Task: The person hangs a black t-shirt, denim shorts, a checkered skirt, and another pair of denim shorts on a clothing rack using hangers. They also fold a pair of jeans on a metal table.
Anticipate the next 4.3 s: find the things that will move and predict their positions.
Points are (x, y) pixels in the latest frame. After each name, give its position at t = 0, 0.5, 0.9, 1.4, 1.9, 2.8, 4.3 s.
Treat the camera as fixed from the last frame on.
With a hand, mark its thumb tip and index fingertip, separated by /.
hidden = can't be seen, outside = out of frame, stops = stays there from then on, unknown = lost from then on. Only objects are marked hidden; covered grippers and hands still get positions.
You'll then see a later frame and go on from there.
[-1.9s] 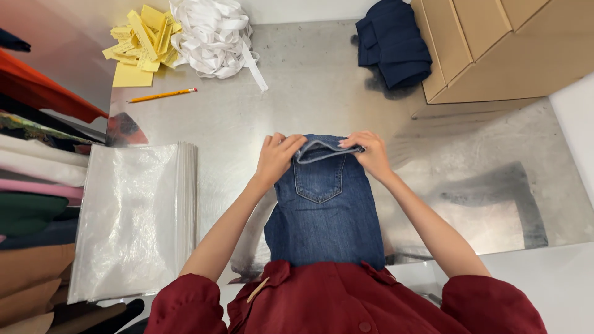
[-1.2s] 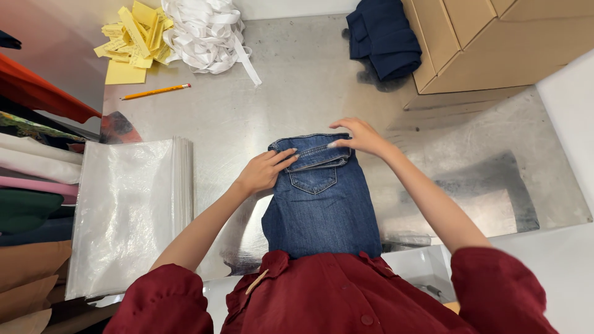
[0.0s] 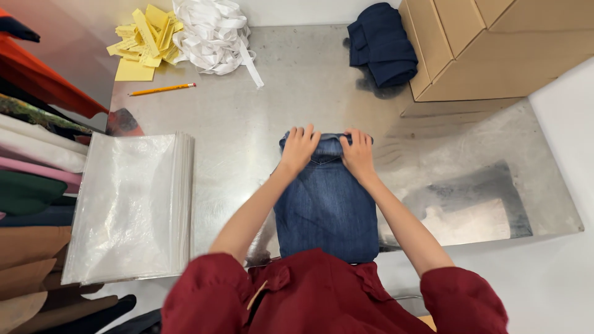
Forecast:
blue denim jeans: (327, 196) (326, 198) (322, 198) (322, 183) (327, 191) (323, 199) (322, 200)
left hand: (310, 140)/(313, 137) (313, 174)/(318, 156) (310, 176)/(307, 134) (307, 150)/(317, 129) (314, 175)/(319, 161) (308, 182)/(318, 161) (313, 214)/(316, 192)
right hand: (344, 146)/(342, 139) (339, 170)/(335, 138) (336, 176)/(336, 144) (346, 146)/(345, 136) (340, 167)/(342, 135) (342, 188)/(343, 167) (342, 194)/(339, 168)

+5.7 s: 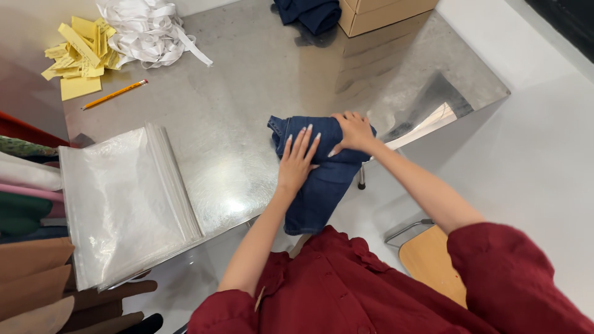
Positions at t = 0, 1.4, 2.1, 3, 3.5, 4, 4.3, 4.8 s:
blue denim jeans: (321, 154) (318, 144) (306, 140) (306, 143) (300, 142) (303, 134) (300, 127) (299, 121)
left hand: (316, 165)/(320, 134) (314, 163)/(318, 133) (308, 172)/(301, 159) (315, 134)/(311, 143) (317, 127)/(313, 115) (320, 123)/(316, 106) (310, 99)/(300, 87) (295, 106)/(269, 107)
right hand: (332, 156)/(331, 116) (329, 141)/(327, 110) (320, 155)/(310, 129) (311, 162)/(314, 137) (303, 153)/(317, 126) (307, 146)/(318, 125) (307, 136)/(314, 117) (304, 128)/(310, 109)

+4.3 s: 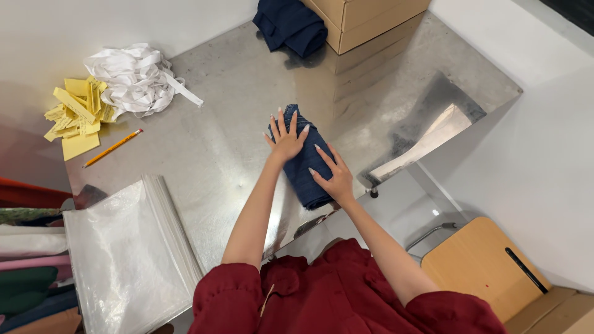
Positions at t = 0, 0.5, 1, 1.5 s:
blue denim jeans: (302, 158) (300, 151) (288, 125) (277, 84)
left hand: (309, 126)/(298, 113) (295, 135)/(267, 137) (300, 150)/(268, 146) (295, 110)/(274, 100)
right hand: (310, 169)/(316, 147) (306, 161)/(310, 139) (295, 131)/(303, 110) (308, 96)/(310, 92)

